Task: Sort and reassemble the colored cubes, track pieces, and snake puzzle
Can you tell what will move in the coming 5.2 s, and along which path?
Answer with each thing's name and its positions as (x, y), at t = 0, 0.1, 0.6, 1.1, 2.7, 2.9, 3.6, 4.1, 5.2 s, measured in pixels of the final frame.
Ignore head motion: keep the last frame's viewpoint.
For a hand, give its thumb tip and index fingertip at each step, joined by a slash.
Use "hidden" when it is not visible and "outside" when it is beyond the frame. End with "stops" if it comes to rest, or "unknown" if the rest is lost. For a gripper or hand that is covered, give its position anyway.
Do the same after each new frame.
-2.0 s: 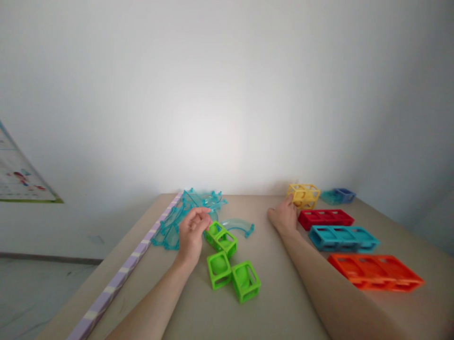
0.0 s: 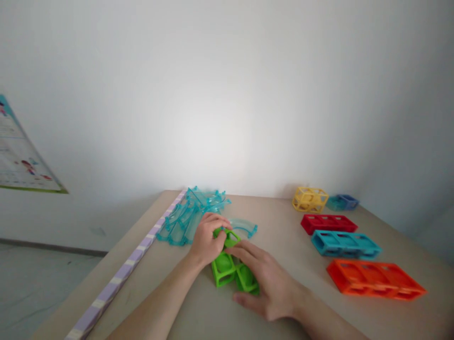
green cube: (220, 233) (220, 232) (222, 231) (227, 235) (219, 224) (222, 224) (234, 223) (235, 224) (228, 210)
green cube: (232, 241) (232, 240) (230, 247) (233, 253) (238, 251) (242, 242) (251, 230) (251, 232) (245, 207)
green cube: (223, 269) (225, 269) (223, 277) (223, 277) (219, 266) (221, 254) (235, 248) (234, 249) (232, 228)
green cube: (246, 278) (247, 274) (251, 274) (251, 274) (242, 286) (242, 272) (258, 262) (256, 264) (248, 247)
curved translucent teal track piece: (243, 226) (243, 226) (242, 223) (243, 213) stops
left hand: (221, 232)/(234, 231) (221, 231)/(234, 227) (215, 229)/(229, 219) (220, 228)/(228, 217) (216, 211)/(218, 220) (219, 212)/(217, 217) (240, 233)/(237, 219) (240, 232)/(238, 218) (230, 217)/(230, 216)
right hand: (240, 303)/(227, 259) (235, 296)/(224, 252) (253, 224)/(247, 224) (235, 254)/(241, 257) (238, 261)/(236, 229) (241, 247)/(242, 226) (250, 231)/(249, 223) (249, 233)/(247, 220) (252, 232)/(247, 219)

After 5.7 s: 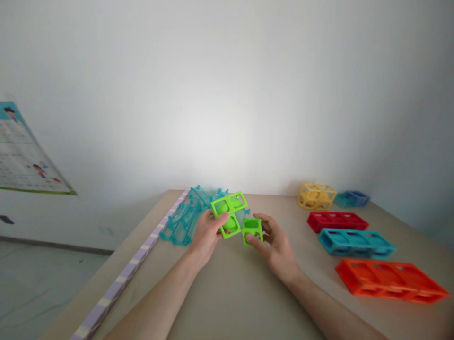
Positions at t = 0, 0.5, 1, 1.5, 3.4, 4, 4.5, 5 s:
green cube: (221, 208) (231, 219) (229, 223) (229, 222) (229, 232) (234, 234) (238, 218) (259, 205)
green cube: (237, 202) (250, 216) (248, 222) (249, 221) (248, 232) (253, 232) (256, 217) (276, 205)
green cube: (229, 225) (236, 240) (231, 245) (233, 244) (231, 248) (234, 249) (236, 207) (258, 197)
green cube: (253, 231) (255, 237) (251, 244) (252, 243) (246, 249) (251, 248) (253, 206) (273, 196)
left hand: (229, 213)/(225, 210) (241, 228)/(235, 217) (243, 235)/(233, 211) (243, 234)/(234, 211) (240, 242)/(243, 229) (235, 248)/(244, 223) (244, 230)/(232, 218) (248, 236)/(243, 215)
right hand: (247, 235)/(253, 218) (252, 229)/(253, 217) (248, 232)/(245, 229) (250, 233)/(249, 229) unknown

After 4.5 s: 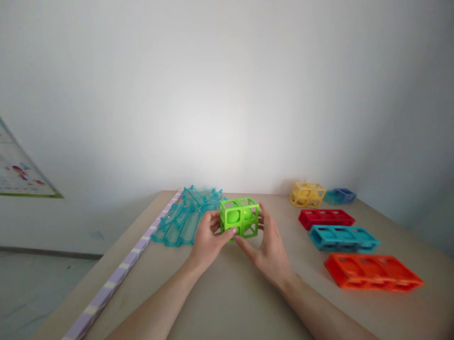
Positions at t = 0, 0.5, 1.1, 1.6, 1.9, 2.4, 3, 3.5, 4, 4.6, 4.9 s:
green cube: (231, 217) (252, 204) (271, 192) (269, 193) (269, 194) (270, 195) (270, 195) (269, 192) (272, 189) stops
green cube: (249, 216) (268, 203) (285, 192) (284, 192) (284, 191) (283, 192) (283, 192) (282, 188) (287, 190) stops
green cube: (229, 207) (251, 196) (270, 187) (269, 187) (268, 188) (269, 189) (269, 189) (267, 186) (272, 184) stops
green cube: (246, 205) (266, 195) (283, 187) (282, 186) (281, 186) (281, 186) (281, 186) (279, 184) (285, 184) stops
left hand: (237, 229)/(225, 218) (241, 235)/(236, 215) (241, 238)/(239, 218) (239, 237)/(240, 221) (238, 238)/(240, 223) (238, 238)/(241, 224) unknown

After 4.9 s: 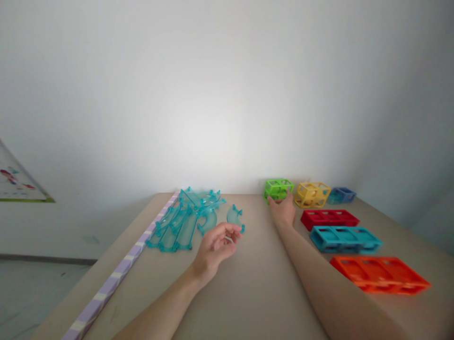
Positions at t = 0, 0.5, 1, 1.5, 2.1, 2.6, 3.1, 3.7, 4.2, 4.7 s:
left hand: (237, 244)/(241, 232) (237, 244)/(242, 233) (237, 245)/(242, 237) (238, 246)/(243, 238) (238, 246)/(242, 238) (239, 247)/(243, 239) (237, 247)/(243, 240) (231, 250)/(241, 236) (226, 251)/(239, 234) (225, 252)/(239, 234)
right hand: (271, 198)/(286, 192) (270, 197)/(275, 199) (256, 204)/(260, 197) (257, 208)/(266, 197) (258, 209)/(270, 201) (258, 211)/(268, 209) (260, 214)/(266, 208) (260, 212)/(268, 199) (257, 210)/(269, 199) (263, 207)/(265, 202)

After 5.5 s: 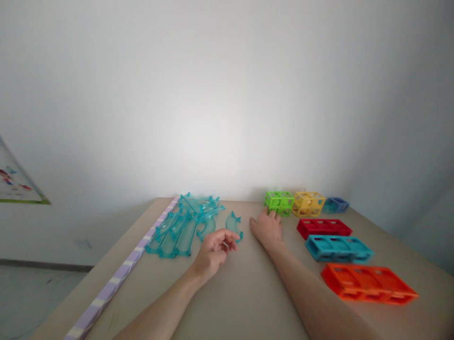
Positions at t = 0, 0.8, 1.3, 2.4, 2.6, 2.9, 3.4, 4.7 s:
curved translucent teal track piece: (233, 226) (233, 226) (233, 226) (233, 226) (233, 226) (233, 226) (232, 228) (216, 234)
left hand: (222, 261)/(238, 241) (224, 251)/(235, 241) (220, 248)/(231, 238) (221, 251)/(233, 240) (221, 251)/(233, 241) (221, 251)/(233, 240) (213, 236)/(218, 229) (207, 227)/(205, 216)
right hand: (255, 218)/(266, 209) (251, 222)/(253, 218) (263, 212)/(267, 197) (264, 213)/(269, 198) (266, 213)/(269, 198) (265, 212)/(269, 196) (232, 239)/(239, 221) (225, 239)/(227, 241)

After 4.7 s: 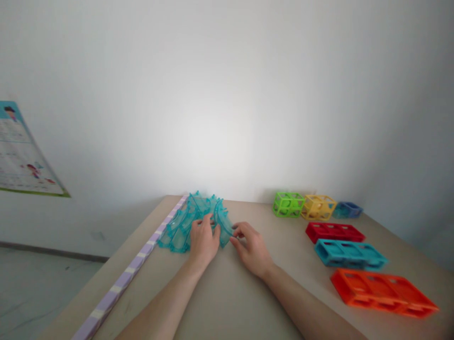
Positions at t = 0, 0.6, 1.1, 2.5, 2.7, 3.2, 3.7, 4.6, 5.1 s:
curved translucent teal track piece: (225, 232) (243, 215) (244, 230) (246, 236) (247, 236) (252, 257) (231, 238) (239, 235) (237, 236)
curved translucent teal track piece: (219, 215) (229, 206) (234, 226) (225, 226) (220, 230) (224, 241) (223, 241) (225, 237) (229, 239)
left hand: (216, 226)/(214, 215) (220, 221)/(221, 209) (238, 232)/(233, 224) (224, 226)/(224, 215) (225, 229)/(223, 217) (230, 229)/(232, 230) (227, 218)/(235, 229) (230, 221)/(229, 227) (233, 223)/(232, 220)
right hand: (234, 238)/(235, 240) (241, 228)/(245, 220) (240, 232)/(239, 225) (251, 220)/(234, 225) (259, 215)/(234, 227) (241, 228)/(241, 223) (242, 234)/(241, 224) (238, 229)/(234, 242) (235, 232)/(232, 244)

